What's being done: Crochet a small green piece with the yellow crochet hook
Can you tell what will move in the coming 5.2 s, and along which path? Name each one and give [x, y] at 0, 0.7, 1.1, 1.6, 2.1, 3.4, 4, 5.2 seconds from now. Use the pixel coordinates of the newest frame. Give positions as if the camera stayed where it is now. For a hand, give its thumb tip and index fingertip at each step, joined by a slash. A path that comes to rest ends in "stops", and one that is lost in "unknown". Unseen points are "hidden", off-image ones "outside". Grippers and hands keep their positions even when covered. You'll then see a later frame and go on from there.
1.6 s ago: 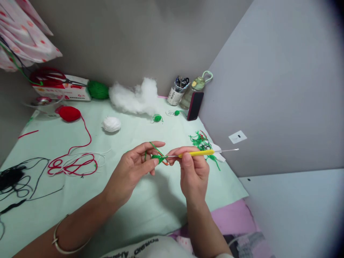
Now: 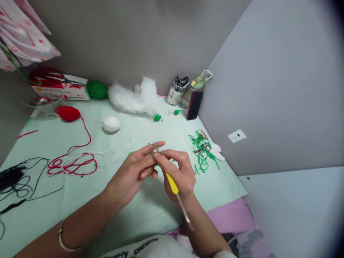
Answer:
yellow crochet hook: [173, 184] [195, 162] [195, 159] [198, 153] [202, 165] [201, 158] [198, 175] [198, 154]
small green crochet piece: [156, 155] [159, 157] [161, 162] [159, 160] stops
left hand: [162, 152]/[165, 143] [163, 154]/[165, 140] [164, 159]/[167, 146] [161, 158]/[165, 147] [162, 155]/[165, 145] [161, 157]/[164, 146] [162, 154]/[165, 143] [160, 158]/[164, 145]
right hand: [165, 162]/[158, 156] [177, 156]/[169, 156] [183, 156]/[173, 158] [187, 152]/[176, 155] [179, 159]/[171, 157] [185, 156]/[174, 156] [174, 163]/[165, 158] [184, 153]/[174, 155]

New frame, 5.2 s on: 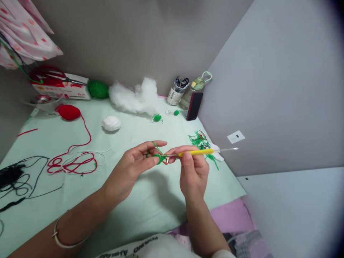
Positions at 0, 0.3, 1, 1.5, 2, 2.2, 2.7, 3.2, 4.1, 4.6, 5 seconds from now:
yellow crochet hook: [198, 153] [202, 165] [195, 164] [189, 159] [199, 158] [173, 189] [189, 169] [195, 158] [200, 168] [200, 157] [175, 185]
small green crochet piece: [160, 158] [159, 158] [160, 157] [159, 158] [157, 157] [156, 155] [160, 156] [162, 160] [159, 156] [157, 156] [157, 152]
right hand: [184, 152]/[174, 154] [182, 163]/[172, 158] [172, 157]/[164, 154] [176, 153]/[167, 153] [181, 156]/[172, 155] [167, 164]/[159, 160] [168, 159]/[161, 154] [177, 152]/[169, 152] [179, 163]/[170, 158] [183, 155]/[174, 154] [166, 161]/[158, 156]

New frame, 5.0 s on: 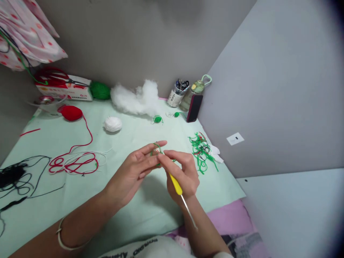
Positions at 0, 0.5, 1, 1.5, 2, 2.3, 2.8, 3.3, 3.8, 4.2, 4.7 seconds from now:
yellow crochet hook: [176, 185] [196, 154] [200, 170] [197, 158] [201, 163] [194, 157] [199, 155] [205, 161] [199, 171] [196, 154] [203, 164]
small green crochet piece: [159, 153] [163, 159] [158, 157] [162, 161] [157, 155] [163, 161] [157, 159] [159, 157] [156, 154] [161, 158] [157, 157]
right hand: [168, 161]/[160, 156] [182, 152]/[174, 152] [178, 164]/[169, 158] [183, 156]/[175, 156] [178, 157]/[172, 153] [177, 153]/[169, 153] [184, 154]/[174, 155] [186, 157]/[177, 155] [177, 161]/[171, 156] [182, 152]/[174, 152] [184, 162]/[175, 159]

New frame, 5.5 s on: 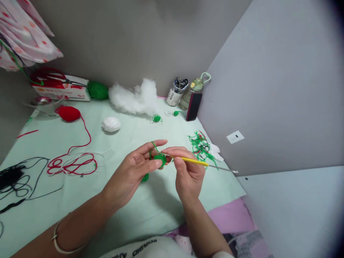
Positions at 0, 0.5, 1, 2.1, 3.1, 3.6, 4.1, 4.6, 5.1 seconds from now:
yellow crochet hook: [195, 162] [195, 160] [199, 156] [176, 182] [199, 168] [195, 160] [203, 163] [198, 153] [202, 174]
small green crochet piece: [160, 161] [160, 160] [156, 157] [153, 153] [157, 156] [161, 162] [155, 155] [160, 160] [157, 157]
right hand: [178, 158]/[169, 156] [180, 155]/[171, 154] [183, 153]/[173, 154] [165, 161]/[159, 155] [178, 162]/[169, 158] [180, 156]/[171, 155] [180, 157]/[173, 154] [186, 151]/[175, 154] [179, 164]/[170, 159]

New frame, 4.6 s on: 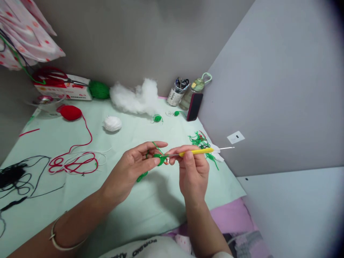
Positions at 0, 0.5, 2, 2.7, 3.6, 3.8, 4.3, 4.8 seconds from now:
yellow crochet hook: [198, 152] [202, 173] [196, 152] [203, 156] [179, 189] [206, 168] [199, 162] [197, 162]
right hand: [186, 151]/[176, 153] [179, 163]/[171, 158] [186, 151]/[177, 154] [189, 155]/[178, 157] [168, 164]/[162, 159] [183, 160]/[178, 157] [183, 157]/[175, 156] [180, 157]/[171, 156]

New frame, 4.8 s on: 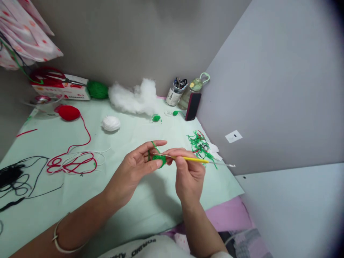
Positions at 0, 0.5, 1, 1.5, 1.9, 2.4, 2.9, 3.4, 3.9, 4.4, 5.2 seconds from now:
yellow crochet hook: [195, 160] [202, 166] [201, 160] [201, 170] [201, 154] [183, 177] [192, 155] [196, 170] [193, 158] [196, 156] [210, 167]
right hand: [177, 155]/[169, 154] [183, 161]/[174, 158] [186, 157]/[175, 157] [178, 162]/[169, 157] [188, 151]/[179, 153] [168, 160]/[162, 156] [177, 151]/[170, 150] [174, 162]/[165, 156] [178, 154]/[169, 153] [184, 152]/[175, 152] [195, 158]/[186, 155]

